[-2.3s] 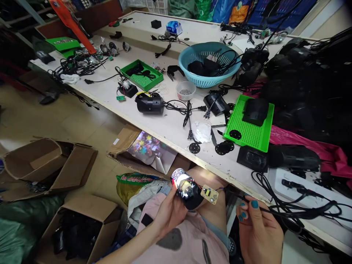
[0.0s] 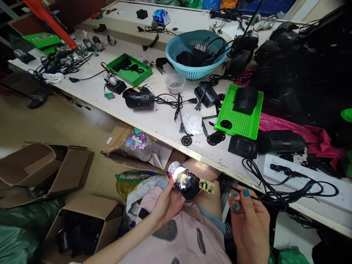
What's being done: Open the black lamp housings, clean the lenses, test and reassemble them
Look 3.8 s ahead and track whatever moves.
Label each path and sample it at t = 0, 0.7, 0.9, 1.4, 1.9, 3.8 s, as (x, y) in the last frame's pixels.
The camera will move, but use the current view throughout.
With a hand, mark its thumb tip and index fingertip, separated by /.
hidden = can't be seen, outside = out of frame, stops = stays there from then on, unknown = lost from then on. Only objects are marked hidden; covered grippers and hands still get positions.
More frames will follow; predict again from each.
open black lamp housing with LED and circuit board: (184, 182) (185, 182) (184, 182) (185, 182) (189, 183) (179, 152)
clear faceted round lens: (174, 167) (175, 167) (174, 167) (175, 168) (181, 165) (184, 130)
black test power cord: (270, 193) (271, 193) (270, 193) (271, 193) (278, 191) (285, 181)
left hand: (177, 176)/(189, 176) (178, 176)/(189, 172) (178, 175)/(189, 173) (179, 176)/(189, 171) (179, 178)/(188, 170) (174, 133)/(191, 141)
right hand: (242, 191)/(238, 189) (241, 191)/(237, 189) (241, 190)/(236, 188) (241, 191)/(237, 189) (240, 191)/(237, 190) (317, 194)/(313, 185)

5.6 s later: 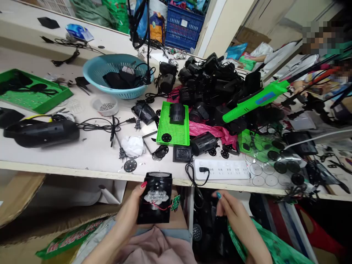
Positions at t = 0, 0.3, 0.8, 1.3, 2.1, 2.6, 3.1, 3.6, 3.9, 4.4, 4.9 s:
open black lamp housing with LED and circuit board: (156, 198) (130, 198) (121, 204) (119, 214) (132, 216) (132, 213) (130, 212) (132, 215) (131, 215) (134, 214) (140, 206)
white cleaning cloth: (133, 146) (133, 146) (141, 146) (113, 178) (133, 183) (135, 180) (137, 181) (138, 183) (138, 184) (137, 184) (154, 183)
clear faceted round lens: (159, 175) (131, 170) (113, 175) hidden hidden hidden hidden hidden hidden hidden (146, 168)
left hand: (144, 182)/(153, 181) (118, 184)/(132, 178) (94, 191)/(116, 182) (93, 193)/(117, 180) (115, 194)/(128, 183) (114, 191)/(132, 179) (120, 184)/(137, 182) (126, 185)/(140, 180) (125, 187)/(138, 179) (127, 188)/(141, 179) (130, 182)/(142, 179)
right hand: (218, 197)/(212, 197) (166, 162)/(158, 160) (147, 144)/(146, 144) (112, 173)/(111, 173) (137, 186)/(129, 189) (133, 184)/(128, 187) (134, 186)/(124, 188) (138, 186)/(130, 190) (141, 185)/(127, 188) (143, 184)/(129, 188) (155, 171)/(148, 172)

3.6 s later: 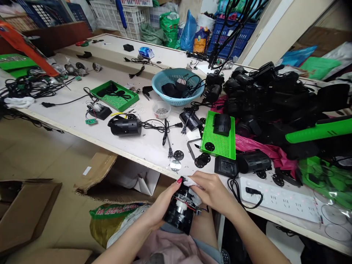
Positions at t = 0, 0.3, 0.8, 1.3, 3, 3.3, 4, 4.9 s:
open black lamp housing with LED and circuit board: (180, 208) (180, 207) (183, 208) (184, 202) (192, 168) stops
white cleaning cloth: (189, 181) (188, 182) (187, 182) (208, 185) (222, 198) (223, 204) (217, 207) (217, 203)
left hand: (182, 179)/(189, 179) (181, 181)/(187, 178) (183, 182)/(190, 178) (181, 178)/(186, 178) (218, 202)/(217, 204) (216, 191)/(217, 202) (216, 192)/(218, 198) (216, 197)/(217, 200)
right hand: (192, 184)/(184, 185) (192, 183)/(181, 182) (194, 183)/(182, 183) (210, 175)/(204, 174) (236, 190)/(225, 187) (232, 192)/(225, 189) (219, 205)/(219, 191) (221, 196)/(214, 199)

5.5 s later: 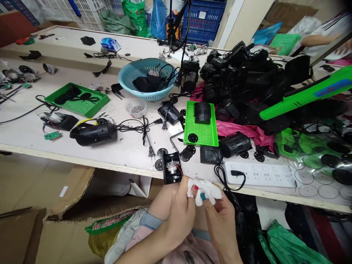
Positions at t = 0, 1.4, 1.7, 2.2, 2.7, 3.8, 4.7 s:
open black lamp housing with LED and circuit board: (173, 168) (173, 168) (173, 168) (173, 168) (186, 184) (195, 190) (194, 193)
white cleaning cloth: (203, 191) (221, 196) (228, 188) (219, 183) (212, 187) (218, 195) (215, 192)
clear faceted round lens: hidden hidden (215, 186) (204, 178) (196, 173) (202, 178) (200, 177)
left hand: (196, 187)/(199, 193) (205, 211)/(216, 183) (178, 188)/(181, 171) (166, 163)/(165, 155) (175, 182)/(177, 165) (184, 187)/(188, 170) (186, 185)/(189, 172)
right hand: (204, 194)/(203, 186) (216, 193)/(217, 185) (227, 191)/(225, 179) (217, 183)/(215, 178) (219, 182)/(207, 178) (225, 192)/(213, 188) (221, 189)/(210, 183)

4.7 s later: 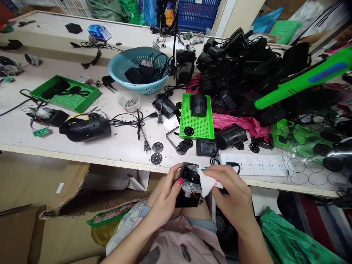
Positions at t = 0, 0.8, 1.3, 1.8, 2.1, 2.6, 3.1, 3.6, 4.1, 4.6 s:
open black lamp housing with LED and circuit board: (188, 185) (191, 185) (195, 192) (186, 184) (183, 180) (180, 180) (181, 180) (184, 181) (187, 182) (184, 189)
white cleaning cloth: (208, 183) (233, 171) (201, 163) (218, 167) (219, 174) (221, 184) (214, 190) (206, 197) (209, 195) (206, 197)
clear faceted round lens: (194, 169) (197, 171) (192, 169) (188, 166) (185, 162) (182, 161) (183, 162) (187, 164) (193, 173) (185, 176)
left hand: (181, 178)/(184, 165) (183, 177)/(187, 166) (187, 182)/(189, 175) (175, 172)/(178, 167) (172, 169)/(176, 165) (170, 168)/(173, 163) (170, 170)/(173, 164) (174, 172)/(176, 166) (186, 182)/(181, 165) (190, 185)/(185, 166)
right hand: (214, 180)/(203, 175) (237, 168)/(230, 162) (198, 160)/(197, 165) (221, 164)/(217, 160) (221, 174)/(219, 167) (218, 175)/(217, 172) unknown

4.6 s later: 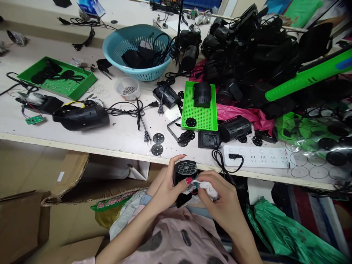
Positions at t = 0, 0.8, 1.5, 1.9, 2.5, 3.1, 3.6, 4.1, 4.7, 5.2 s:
open black lamp housing with LED and circuit board: (185, 180) (186, 181) (186, 179) (185, 179) (187, 180) (189, 179) (194, 182) (193, 181) (194, 184) (196, 183)
white cleaning cloth: (208, 188) (204, 186) (205, 192) (198, 192) (201, 192) (208, 186) (213, 186) (208, 192) (205, 197) (208, 195)
clear faceted round lens: (186, 168) (187, 164) (187, 162) (187, 163) (188, 162) (192, 159) (198, 163) (197, 162) (200, 167) (201, 165)
left hand: (191, 177)/(186, 157) (191, 174)/(187, 161) (191, 170)/(185, 160) (190, 168)/(184, 160) (181, 162)/(184, 162) (194, 186)/(188, 160) (191, 188)/(194, 162) (191, 187)/(193, 162) (191, 192)/(193, 165) (194, 187)/(197, 166)
right hand: (202, 186)/(196, 184) (204, 182)/(193, 181) (201, 188)/(190, 181) (196, 191)/(186, 181) (200, 188)/(188, 185) (204, 183)/(194, 178) (208, 182)/(204, 179) (208, 184)/(202, 180) (208, 194)/(200, 180) (203, 186)/(199, 187)

